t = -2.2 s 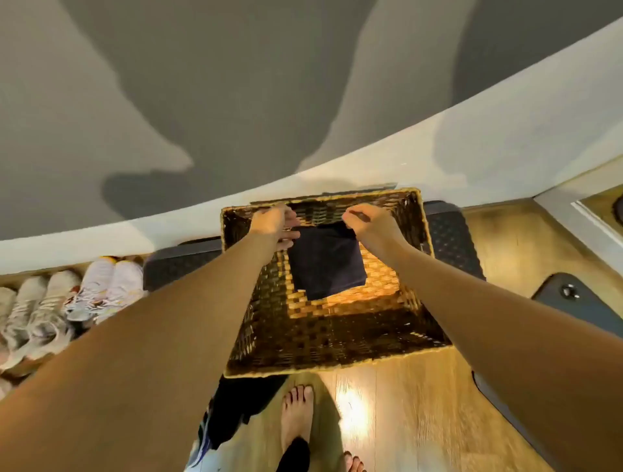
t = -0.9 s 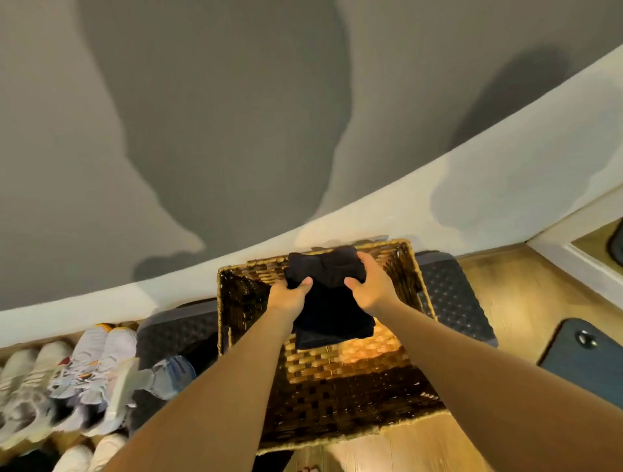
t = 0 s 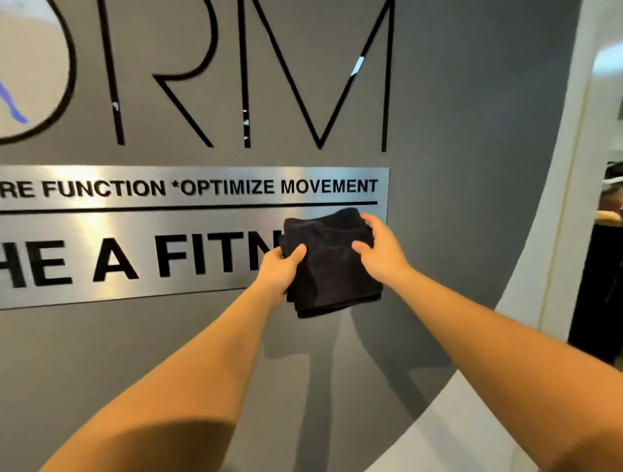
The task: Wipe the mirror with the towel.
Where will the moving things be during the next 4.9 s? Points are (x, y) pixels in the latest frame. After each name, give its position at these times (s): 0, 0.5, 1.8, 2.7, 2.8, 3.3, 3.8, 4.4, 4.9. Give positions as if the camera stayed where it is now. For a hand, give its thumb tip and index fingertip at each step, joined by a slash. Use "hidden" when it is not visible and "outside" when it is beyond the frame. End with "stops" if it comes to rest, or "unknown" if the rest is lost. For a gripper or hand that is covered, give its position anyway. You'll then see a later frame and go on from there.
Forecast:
black folded towel: (331, 263) (483, 222) outside outside outside outside outside outside outside
left hand: (304, 247)/(305, 250) (451, 195)/(450, 199) outside/(615, 155) outside outside outside outside outside outside
right hand: (356, 244)/(360, 218) (532, 202)/(540, 164) outside outside outside outside outside outside outside

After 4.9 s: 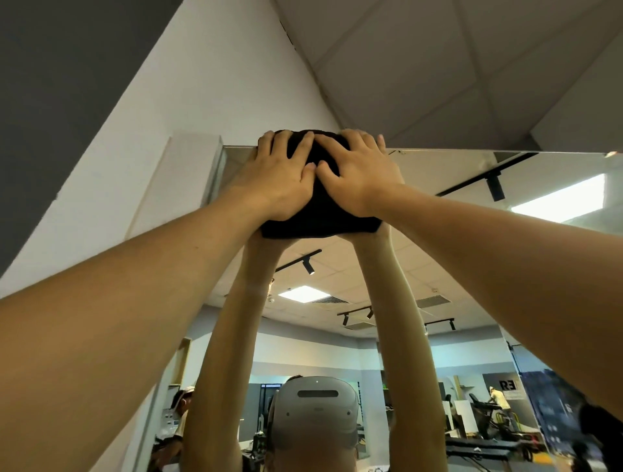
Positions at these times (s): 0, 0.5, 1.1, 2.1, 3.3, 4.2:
black folded towel: (319, 185) (405, 184) (505, 186) outside (616, 230) (468, 232)
left hand: (311, 162)/(309, 130) (400, 162)/(394, 132) (506, 166)/(491, 136) outside/(617, 141) (621, 219)/(595, 178) (462, 220)/(446, 176)
right hand: (324, 158)/(320, 134) (416, 158)/(406, 135) (524, 164)/(507, 139) outside outside/(609, 180) (480, 217)/(465, 180)

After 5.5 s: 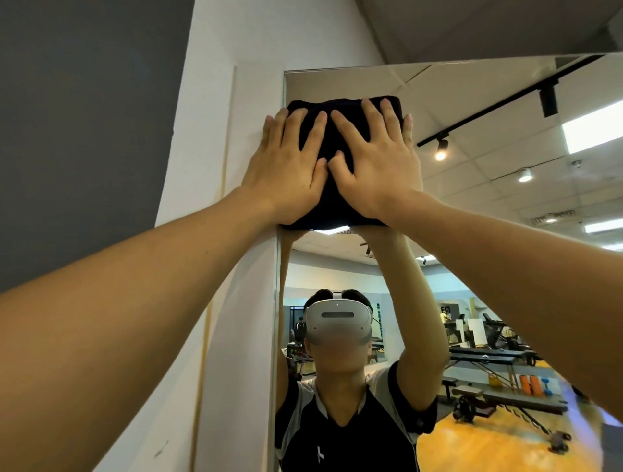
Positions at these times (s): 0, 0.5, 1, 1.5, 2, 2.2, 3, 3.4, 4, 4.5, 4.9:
black folded towel: (336, 164) (342, 203) (412, 204) (562, 203) outside outside outside outside outside outside (581, 264)
left hand: (322, 159)/(317, 114) (331, 205)/(323, 155) (409, 206)/(392, 154) (585, 203)/(554, 150) outside outside outside outside outside outside (559, 279)/(550, 216)
right hand: (337, 152)/(341, 112) (349, 202)/(351, 154) (425, 203)/(419, 154) (593, 199)/(578, 149) outside outside outside outside outside outside (590, 272)/(587, 211)

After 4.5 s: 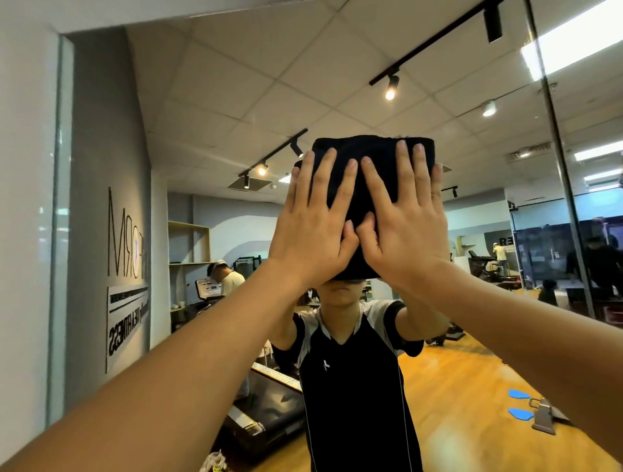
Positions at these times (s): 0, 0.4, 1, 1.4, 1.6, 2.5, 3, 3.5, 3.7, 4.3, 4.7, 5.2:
black folded towel: (362, 206) (291, 210) (189, 212) (118, 216) (96, 218) (294, 279) (233, 163) (200, 264) (230, 277) (222, 166) (85, 256) (102, 352)
left hand: (344, 220)/(342, 163) (274, 224)/(270, 169) (172, 225)/(165, 171) (105, 227)/(96, 174) (86, 231)/(76, 180) (297, 298)/(287, 239) (215, 178)/(206, 124) (198, 284)/(178, 230) (231, 297)/(212, 240) (212, 176)/(197, 124) (75, 277)/(60, 232) (109, 372)/(89, 317)
right hand: (363, 212)/(372, 156) (289, 217)/(299, 162) (179, 220)/(193, 165) (105, 223)/(121, 170) (87, 227)/(102, 174) (304, 289)/(307, 232) (225, 169)/(233, 119) (207, 276)/(206, 223) (246, 285)/(240, 233) (222, 167)/(226, 114) (72, 275)/(84, 221) (113, 368)/(117, 308)

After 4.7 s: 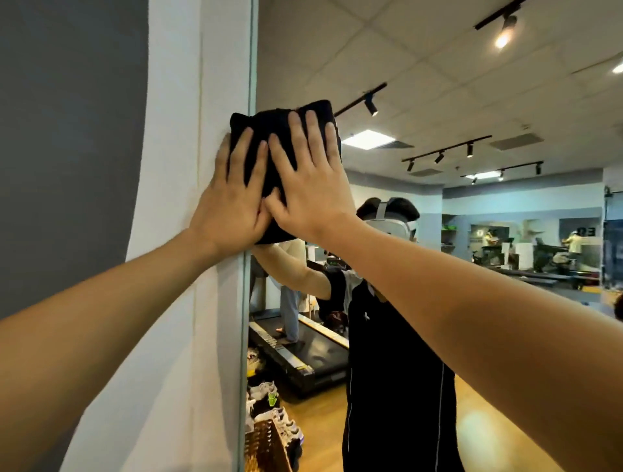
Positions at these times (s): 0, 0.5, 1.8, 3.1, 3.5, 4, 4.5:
black folded towel: (280, 173) (298, 262) outside (466, 158) (535, 229) outside outside
left hand: (272, 193)/(258, 149) (306, 279)/(286, 230) outside (454, 182)/(447, 122) (556, 262)/(541, 191) outside outside
right hand: (275, 189)/(281, 139) (307, 277)/(310, 224) outside (469, 177)/(481, 117) (567, 244)/(568, 183) outside outside

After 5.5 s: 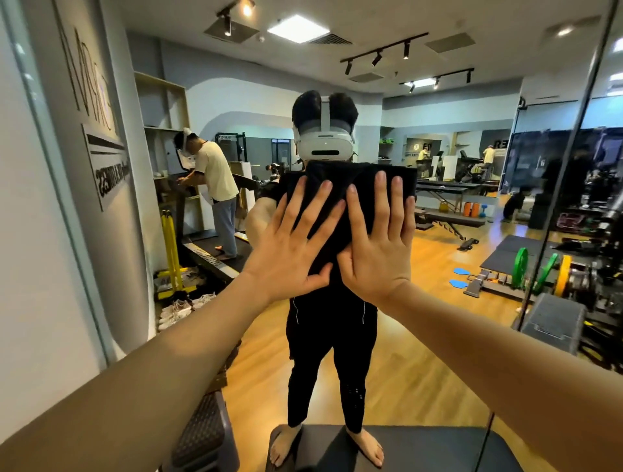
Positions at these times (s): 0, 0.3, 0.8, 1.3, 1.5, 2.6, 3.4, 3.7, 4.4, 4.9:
black folded towel: (343, 222) (264, 219) (154, 215) (115, 217) (119, 237) (207, 310) (426, 317) (478, 319) (467, 365) (356, 372)
left hand: (328, 260)/(333, 200) (253, 255)/(253, 196) (147, 248)/(136, 191) (112, 249)/(96, 195) (118, 270)/(102, 217) (219, 343)/(204, 297) (432, 354)/(426, 304) (485, 357)/(482, 308) (450, 403)/(463, 361) (336, 407)/(350, 366)
right hand: (344, 238)/(355, 184) (267, 239)/(274, 183) (154, 239)/(155, 179) (114, 244)/(107, 185) (122, 261)/(113, 207) (233, 327)/(223, 294) (452, 332)/(451, 300) (503, 338)/(505, 305) (470, 398)/(480, 357) (359, 404)/(367, 363)

